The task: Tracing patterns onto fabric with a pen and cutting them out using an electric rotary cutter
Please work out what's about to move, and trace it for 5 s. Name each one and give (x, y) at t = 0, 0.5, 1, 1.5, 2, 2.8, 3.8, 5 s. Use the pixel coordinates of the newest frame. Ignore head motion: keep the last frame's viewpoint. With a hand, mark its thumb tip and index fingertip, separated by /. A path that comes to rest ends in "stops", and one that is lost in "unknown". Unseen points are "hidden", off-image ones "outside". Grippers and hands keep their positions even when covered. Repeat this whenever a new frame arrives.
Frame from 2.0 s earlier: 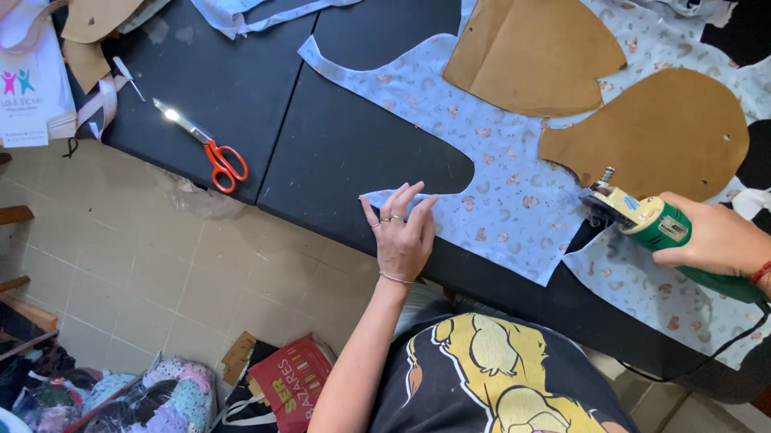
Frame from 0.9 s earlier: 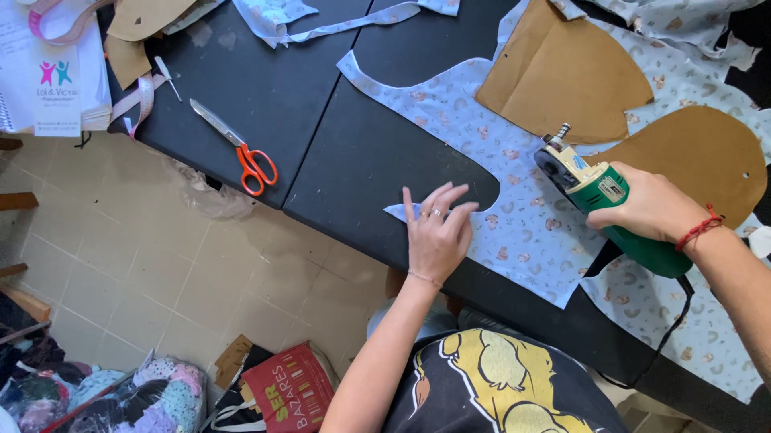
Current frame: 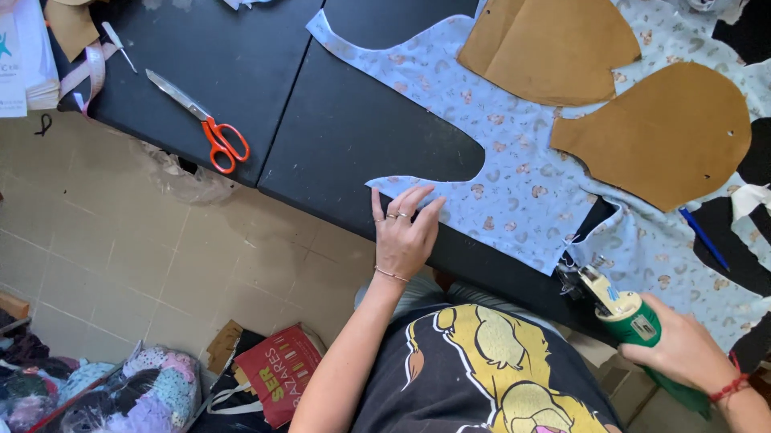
green electric rotary cutter: (632, 325) (628, 300) (605, 276) (554, 253) (532, 300) (483, 292) (475, 222) (509, 177)
left hand: (436, 209)/(443, 201) (441, 230)/(446, 229) (439, 232)/(446, 230) (437, 230)/(444, 228) (434, 208)/(441, 213) (445, 202)/(443, 209) (438, 186)/(440, 195) (481, 122)/(486, 126)
right hand: (621, 348)/(626, 305) (624, 328)/(623, 278) (604, 309)/(595, 261) (556, 285)/(546, 237) (510, 316)/(530, 286) (459, 298)/(483, 284) (454, 199)/(472, 214) (498, 145)/(508, 156)

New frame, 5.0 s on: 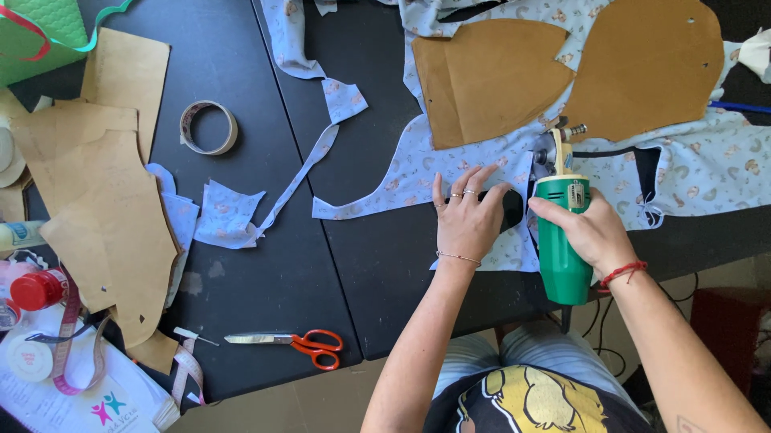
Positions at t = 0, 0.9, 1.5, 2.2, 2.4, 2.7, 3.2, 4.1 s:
green electric rotary cutter: (563, 216) (755, 246) outside outside outside outside outside outside
short flared blue fabric piece: hidden (597, 197) (355, 286) (357, 276) stops
left hand: (498, 190)/(506, 190) (574, 224)/(564, 226) (479, 243)/(476, 225) (702, 226)/(682, 199) outside outside outside outside
right hand: (533, 201)/(543, 197) (738, 292)/(727, 260) outside outside outside outside outside outside

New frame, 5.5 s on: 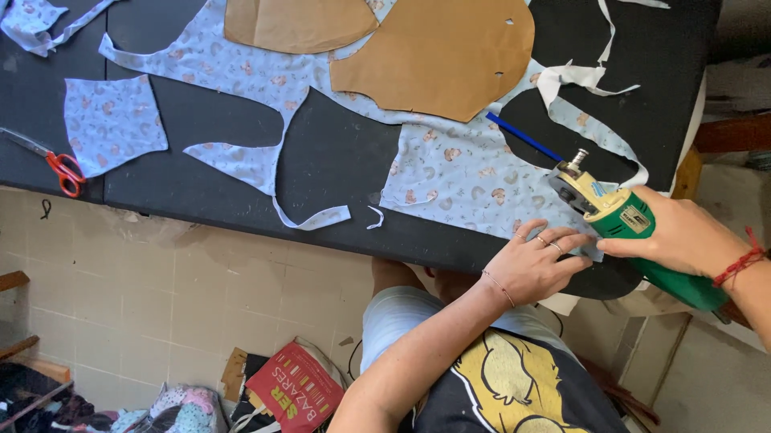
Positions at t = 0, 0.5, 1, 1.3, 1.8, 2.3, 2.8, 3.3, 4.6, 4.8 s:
green electric rotary cutter: (626, 223) (611, 197) (614, 169) (588, 162) (539, 154) (530, 123) (508, 125) (492, 143) (571, 294) (479, 308)
left hand: (575, 261)/(587, 262) (554, 244)/(564, 242) (520, 217)/(525, 208) (518, 215)/(522, 208) (512, 215)/(518, 205) (449, 207)/(456, 195) (423, 206)/(427, 203) (420, 206)/(425, 203) (342, 199)/(359, 187) (363, 202)/(361, 204)
right hand: (600, 248)/(624, 211) (596, 229)/(617, 194) (618, 203)/(601, 157) (594, 195)/(586, 160) (546, 188)/(540, 144) (546, 155)/(516, 106) (530, 151)/(504, 120) (502, 176)/(484, 136) (541, 310)/(575, 274) (453, 320)/(488, 292)

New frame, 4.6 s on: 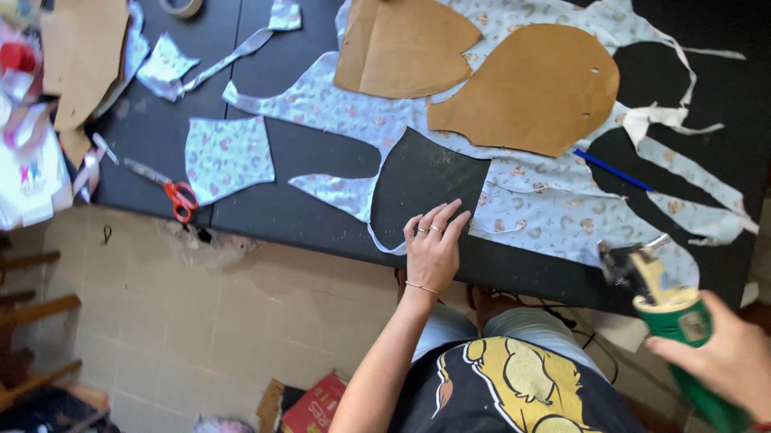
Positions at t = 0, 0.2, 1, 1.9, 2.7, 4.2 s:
green electric rotary cutter: (677, 325) (582, 337) (485, 291) (488, 286) (465, 247) (593, 323)
left hand: (452, 227)/(469, 217) (472, 231)/(472, 232) (463, 219)/(455, 224) (440, 206)/(436, 213) (433, 178)/(442, 175) (464, 213)/(455, 213)
right hand: (646, 340)/(676, 305) (557, 347)/(586, 321) (460, 278)/(489, 290) (462, 270)/(494, 272) (445, 214)/(483, 243) (566, 313)/(600, 305)

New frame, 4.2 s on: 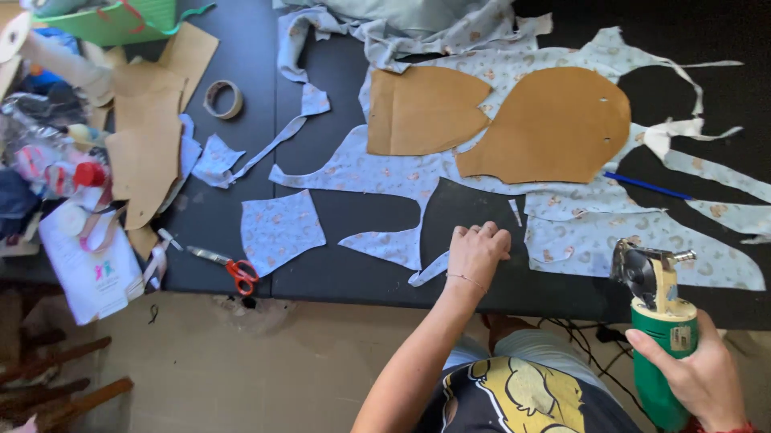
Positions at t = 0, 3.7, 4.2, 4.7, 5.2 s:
green electric rotary cutter: (663, 337) (575, 277) (633, 271) (673, 252) (671, 248)
light blue printed fabric sheet: (436, 168) (436, 168) (431, 173) (410, 186) (417, 192)
left hand: (506, 248)/(498, 249) (269, 208)/(268, 189) (317, 185)/(312, 192) (316, 214)/(306, 207) (367, 261)/(365, 256)
right hand: (633, 330)/(665, 317) (583, 286)/(623, 282) (619, 289)/(689, 302) (660, 273)/(735, 278) unknown

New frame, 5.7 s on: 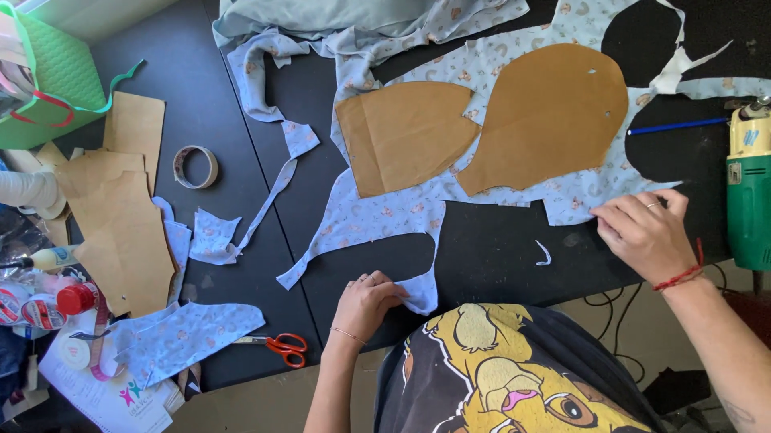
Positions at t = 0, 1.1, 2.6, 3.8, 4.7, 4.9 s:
blue pen: (677, 125) hidden (431, 127) (477, 99) (475, 116) (484, 115)
notched brown cardboard pattern: (405, 136) (405, 136) (383, 111) (363, 111) (371, 105) (380, 105)
left hand: (396, 294)/(404, 294) (404, 204)/(385, 185) (292, 83)/(284, 70) (343, 181)/(326, 170) (353, 180)/(348, 172) (356, 176)/(353, 169)

